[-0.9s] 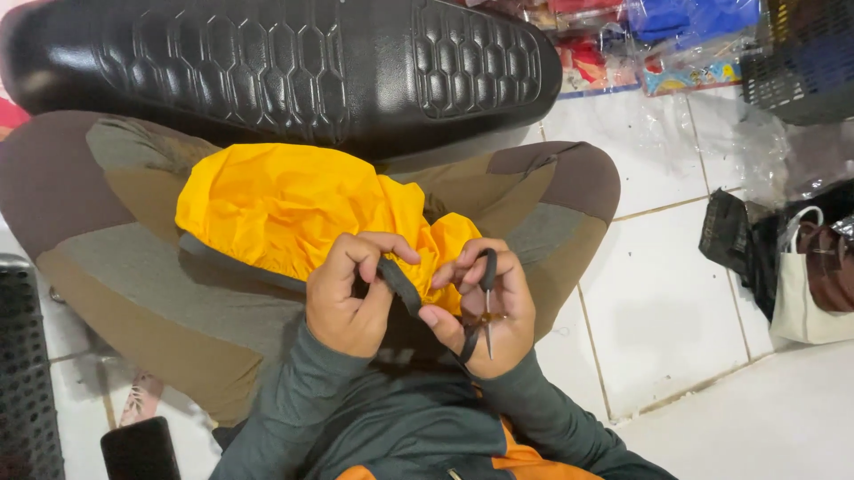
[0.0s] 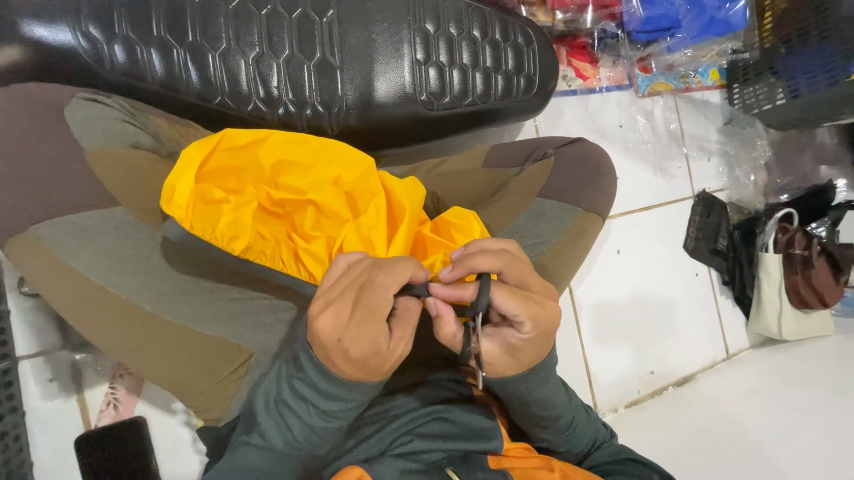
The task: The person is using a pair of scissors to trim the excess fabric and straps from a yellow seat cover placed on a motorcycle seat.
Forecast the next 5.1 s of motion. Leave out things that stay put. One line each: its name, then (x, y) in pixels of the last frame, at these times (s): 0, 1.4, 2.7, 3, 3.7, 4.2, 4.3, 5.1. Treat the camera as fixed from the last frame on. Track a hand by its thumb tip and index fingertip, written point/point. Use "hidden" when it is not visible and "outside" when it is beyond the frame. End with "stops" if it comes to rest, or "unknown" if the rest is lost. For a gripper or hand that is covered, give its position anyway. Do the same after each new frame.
black-handled scissors: (476, 327) (515, 291) (485, 282) (480, 282) (478, 280) (478, 276) stops
left hand: (392, 268)/(428, 274) (411, 270)/(416, 253) (403, 267)/(404, 257) (403, 271)/(405, 262) (414, 273)/(407, 267) (416, 273)/(405, 269) (415, 273)/(405, 269) (404, 283)/(392, 266)
right hand: (429, 301)/(434, 289) (445, 285)/(454, 278) (495, 288)/(508, 269) (501, 287)/(507, 270) (508, 278)/(508, 274) (502, 262)/(512, 272) (499, 260)/(511, 273) (474, 274)/(508, 275)

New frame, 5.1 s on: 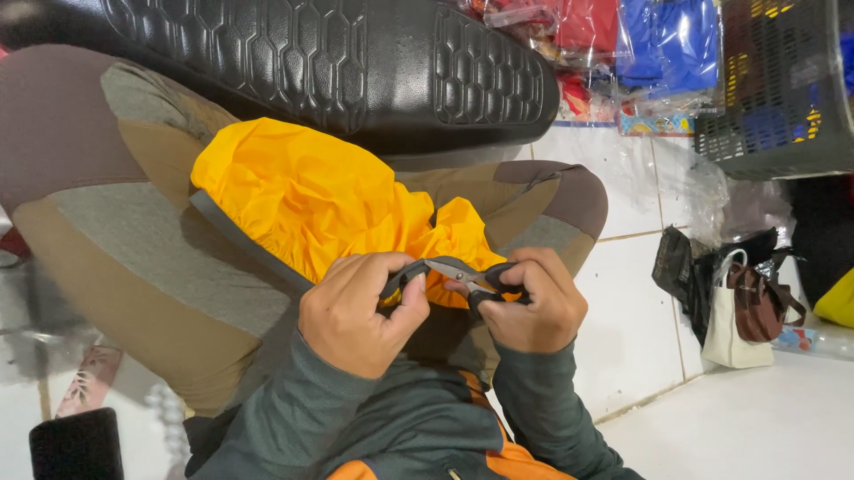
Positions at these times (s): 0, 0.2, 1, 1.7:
black-handled scissors: (476, 281) (486, 282) (532, 284) (494, 298)
left hand: (414, 285)/(405, 267) (421, 270)/(414, 261) (391, 261)/(399, 242) (385, 255)/(390, 236)
right hand: (474, 282)/(509, 286) (461, 274)/(507, 286) (475, 284)/(498, 258) (441, 284)/(447, 271)

